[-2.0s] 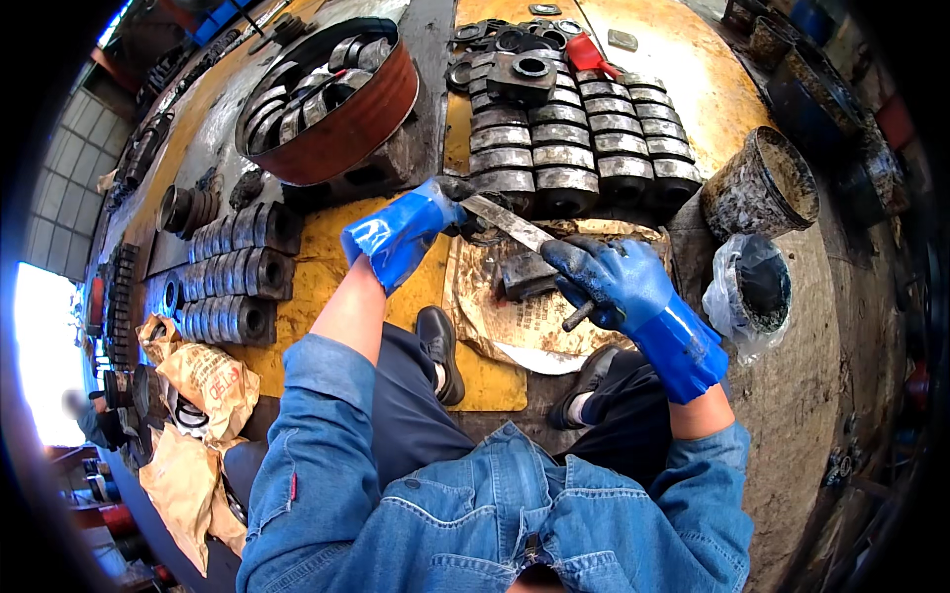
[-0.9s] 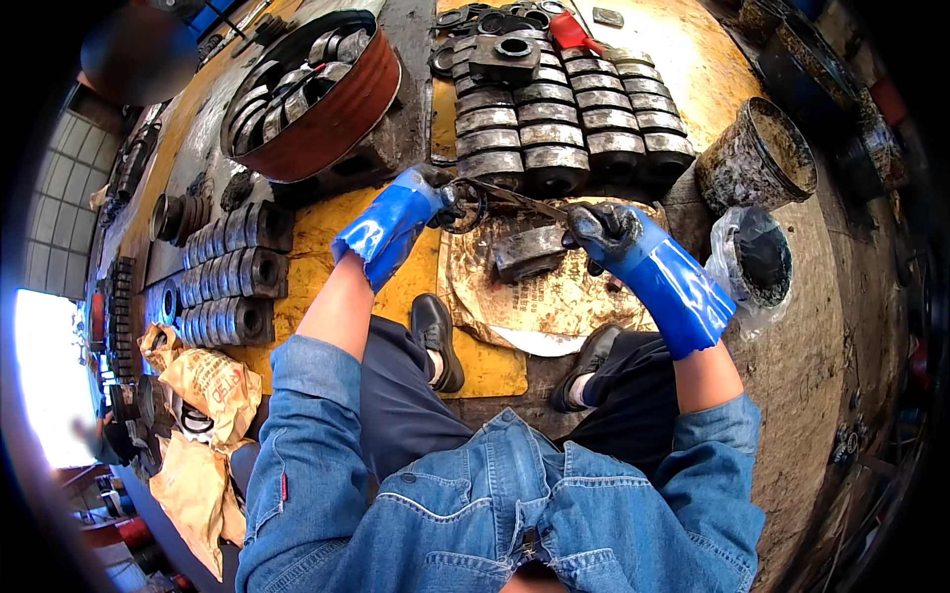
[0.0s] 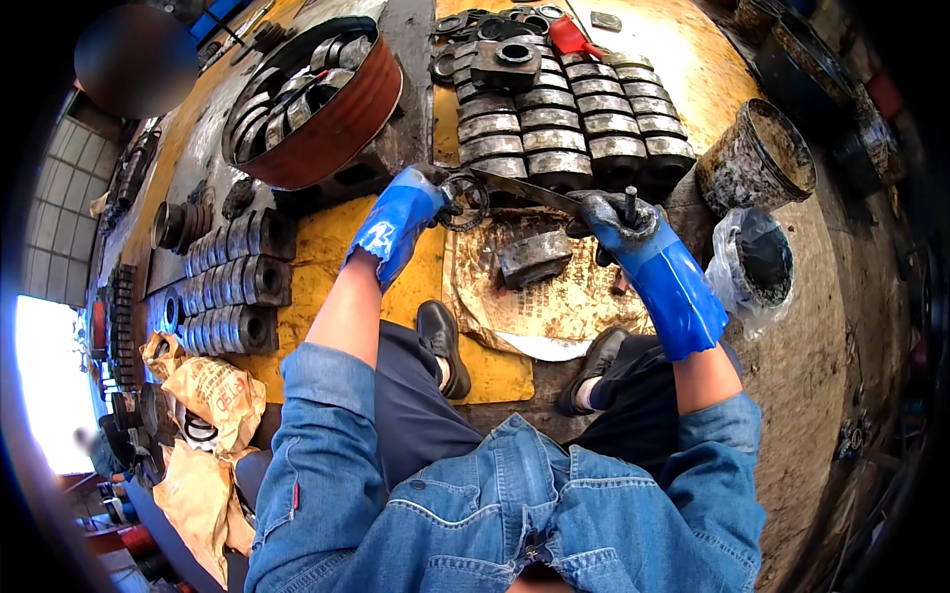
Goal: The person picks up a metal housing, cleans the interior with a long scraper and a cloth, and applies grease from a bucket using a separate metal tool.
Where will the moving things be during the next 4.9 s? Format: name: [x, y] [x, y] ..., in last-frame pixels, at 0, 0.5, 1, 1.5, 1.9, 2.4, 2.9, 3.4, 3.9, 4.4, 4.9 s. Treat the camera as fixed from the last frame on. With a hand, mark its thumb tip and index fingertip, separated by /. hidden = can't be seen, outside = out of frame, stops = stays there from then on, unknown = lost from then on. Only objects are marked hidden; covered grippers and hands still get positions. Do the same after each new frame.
long flat metal scraper with T-handle: [540, 196] [531, 203] [545, 194] [543, 196] [525, 183] [547, 163] [755, 253] [731, 284] [676, 188] [554, 171] [544, 205]
dark metal rings: [463, 200] [462, 209] [461, 176] [459, 145] [451, 111] [446, 114] [444, 128] [467, 141] [472, 134] [485, 135] [489, 171]
left hand: [458, 190]/[455, 191] [454, 195]/[455, 191] [453, 164]/[445, 159] [453, 146]/[444, 132] [442, 124]/[428, 108] [428, 138]/[426, 123] [429, 125]/[438, 116] [435, 162]/[438, 147] [445, 166]/[449, 149] [476, 154]/[480, 138] [479, 182]/[481, 176]
right hand: [583, 201]/[576, 201] [575, 212]/[571, 215] [597, 192]/[581, 207] [586, 193]/[582, 205] [567, 187]/[562, 198] [609, 178]/[618, 189] [763, 273]/[754, 275] [719, 313]/[724, 307] [692, 233]/[681, 225] [601, 178]/[586, 184] [589, 205]/[561, 206]

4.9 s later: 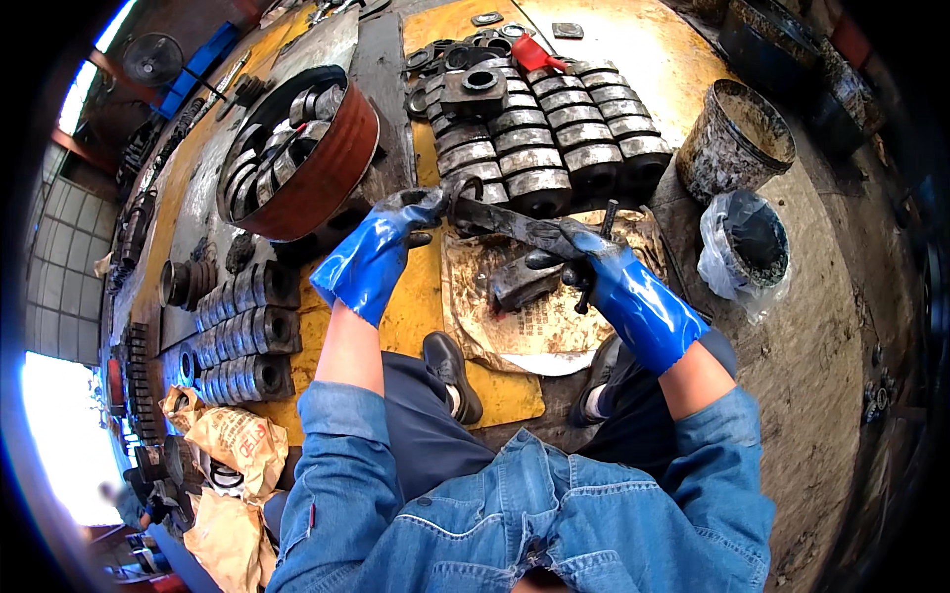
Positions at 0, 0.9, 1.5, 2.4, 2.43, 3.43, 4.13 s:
dark metal rings: [465, 203] [461, 240] [452, 222] [457, 221] [457, 220] [444, 186] [419, 166]
left hand: [456, 216]/[458, 209] [408, 248]/[424, 237] [436, 209]/[441, 197] [448, 206]/[447, 209] [448, 205]/[447, 208] [433, 183]/[426, 175] [421, 183]/[426, 173]
right hand: [564, 221]/[540, 225] [562, 254]/[539, 231] [560, 240]/[560, 253] [567, 230]/[565, 234] [566, 230]/[565, 235] [562, 217]/[548, 221] [568, 213]/[567, 220]

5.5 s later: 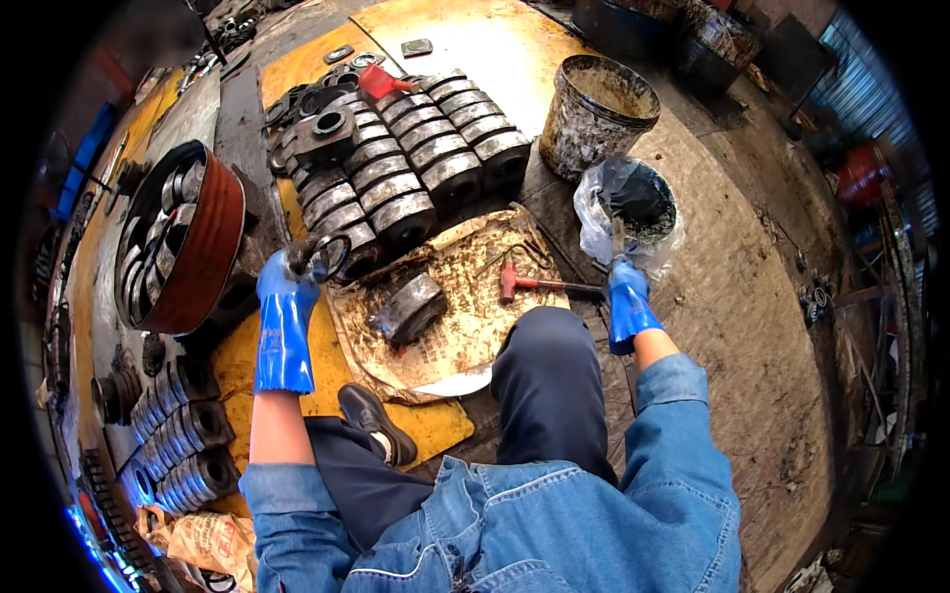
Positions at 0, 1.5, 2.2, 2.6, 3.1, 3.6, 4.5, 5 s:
long flat metal scraper with T-handle: [617, 236] [379, 231] [372, 250] [358, 259] [351, 256] [362, 255] [351, 237] [390, 214]
dark metal rings: [328, 256] [316, 224] [300, 223] [304, 239] [306, 250] [319, 273] [333, 248] [328, 232]
left hand: [307, 264]/[310, 246] [313, 241]/[312, 232] [291, 244]/[297, 239] [300, 248]/[302, 245] [295, 249]/[297, 250] [271, 267]/[277, 266] [316, 242]/[316, 243] [318, 242]/[315, 232]
right hand: [616, 268]/[618, 263] [413, 212]/[401, 225] [413, 225]/[403, 236] [391, 259]/[393, 261] [412, 296]/[377, 264] [458, 282]/[407, 256] [396, 276]/[377, 245] [414, 224]/[411, 215]

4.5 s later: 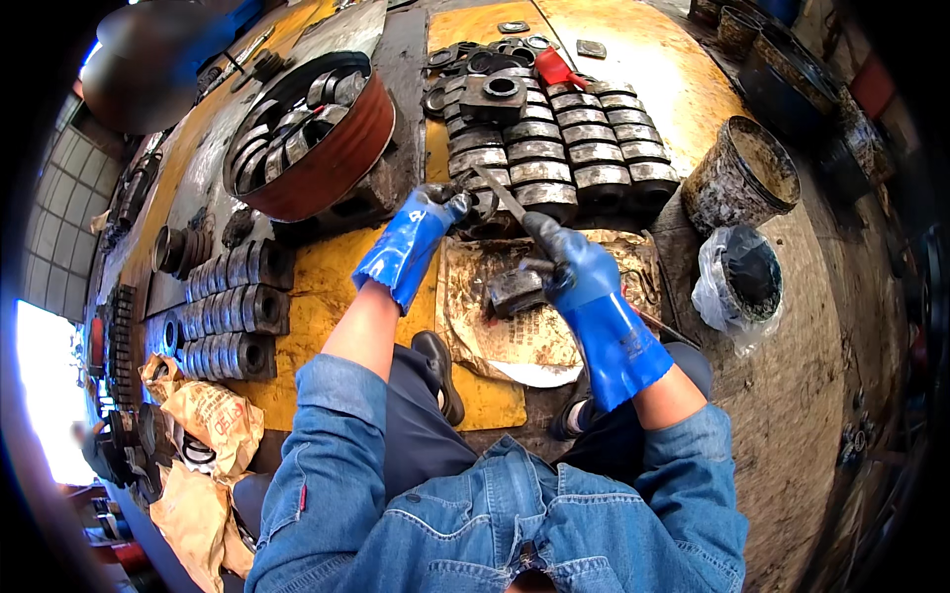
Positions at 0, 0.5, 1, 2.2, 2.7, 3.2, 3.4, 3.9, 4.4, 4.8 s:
long flat metal scraper with T-handle: [509, 203] [555, 199] [546, 199] [583, 231] [525, 292] [540, 289] [525, 298] [695, 229] [740, 347] [735, 277]
dark metal rings: [475, 206] [477, 190] [484, 177] hidden hidden hidden hidden hidden hidden hidden
left hand: [462, 194]/[459, 195] [464, 195]/[464, 184] [481, 202]/[491, 184] [478, 200]/[467, 195] [474, 193]/[463, 187] [483, 190]/[463, 181] [481, 194]/[464, 188] [492, 208]/[464, 208] [477, 228]/[471, 219] [496, 271]/[500, 271]
right hand: [537, 255]/[530, 221] [575, 217]/[571, 208] [585, 209]/[579, 228] [615, 244]/[611, 248] [555, 345]/[551, 303] [557, 336]/[553, 304] [541, 323]/[556, 320] [721, 241]/[714, 238] [742, 376]/[732, 370] [750, 313]/[740, 300]

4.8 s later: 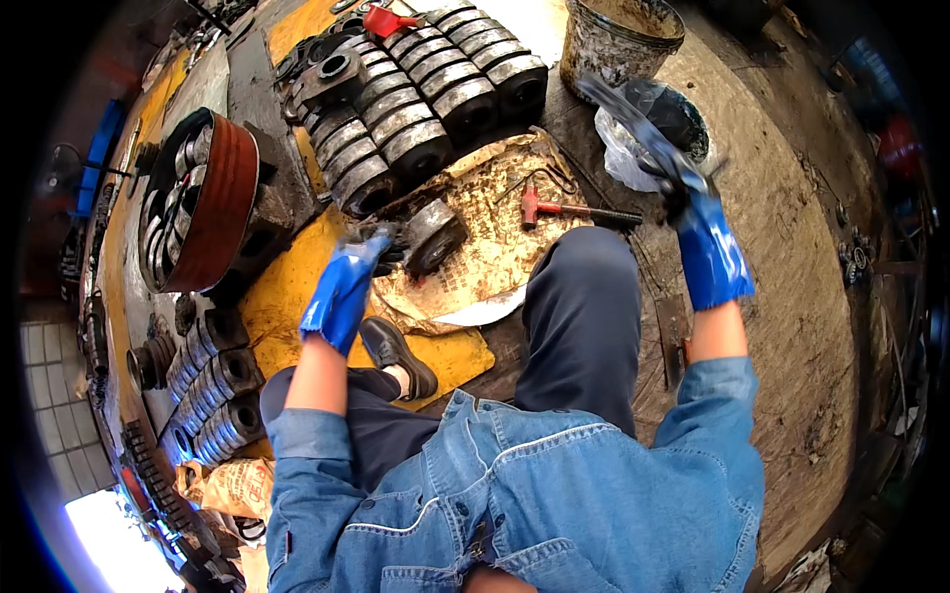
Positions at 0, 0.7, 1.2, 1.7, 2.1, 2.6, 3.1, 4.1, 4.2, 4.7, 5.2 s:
long flat metal scraper with T-handle: [641, 130] [408, 209] [435, 226] [422, 205] [414, 166] [334, 203] [327, 219] [355, 228] [355, 229] [361, 225] [353, 232]
square metal bearing housing: [430, 237] [444, 242] [450, 248] [423, 214] [419, 225] [418, 229] stops
thin bent metal rod: [524, 178] [524, 178] [524, 178] [524, 178] [524, 178] [524, 178] [524, 178] [524, 178] [524, 178] [492, 192] [431, 228]
left hand: [383, 235]/[391, 231] [455, 244]/[463, 234] [483, 230]/[489, 234] [421, 225]/[419, 221] [410, 243]/[406, 246] [327, 196]/[356, 181] [285, 246]/[301, 244] [338, 243]/[337, 245] [339, 240]/[336, 243] [344, 237]/[342, 242] [338, 244]/[336, 249]
right hand: [675, 163]/[658, 153] [427, 213]/[423, 204] [454, 213]/[458, 208] [427, 192]/[428, 201] [426, 164]/[431, 169] [368, 216]/[366, 199] [557, 160]/[568, 153] [568, 185]/[577, 175] [566, 181]/[569, 177] [515, 195]/[514, 209] [466, 235]/[459, 232]

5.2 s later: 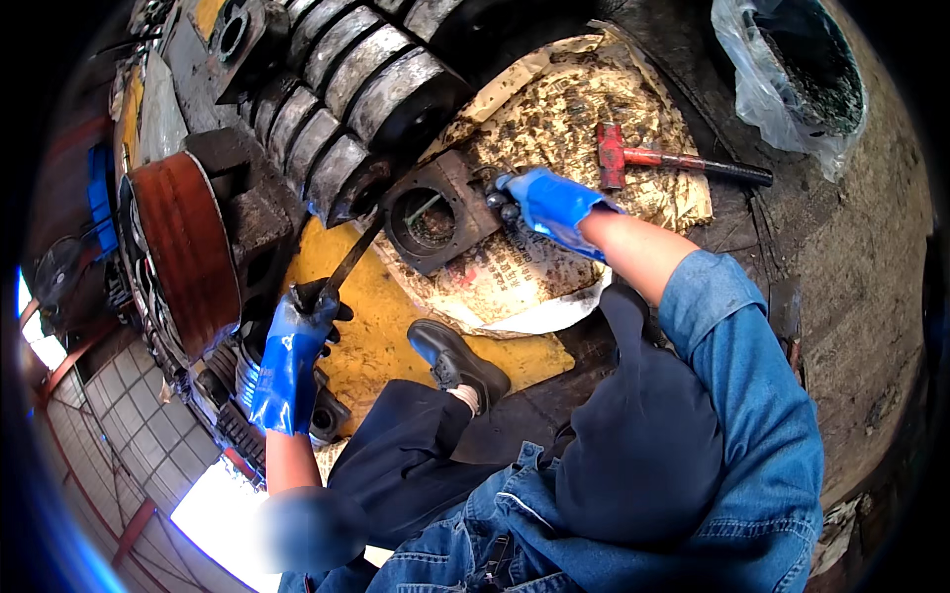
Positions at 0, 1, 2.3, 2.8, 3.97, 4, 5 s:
long flat metal scraper with T-handle: [350, 259] [357, 248] [349, 260] [351, 256] [413, 200] [424, 193] [538, 143]
thin bent metal rod: [463, 190] [508, 154] [507, 189] [529, 176] [621, 91] stops
left hand: [336, 293]/[338, 290] [335, 287]/[339, 288] [336, 284]/[339, 285] [332, 282]/[336, 283] [375, 238]/[399, 239] [387, 222]/[414, 224] [235, 404]/[256, 344]
right hand: [516, 196]/[506, 190] [547, 167]/[541, 167] [535, 200]/[525, 208] [566, 179]/[557, 193] [528, 164]/[528, 108] [522, 184]/[520, 122] [554, 166]/[562, 158]

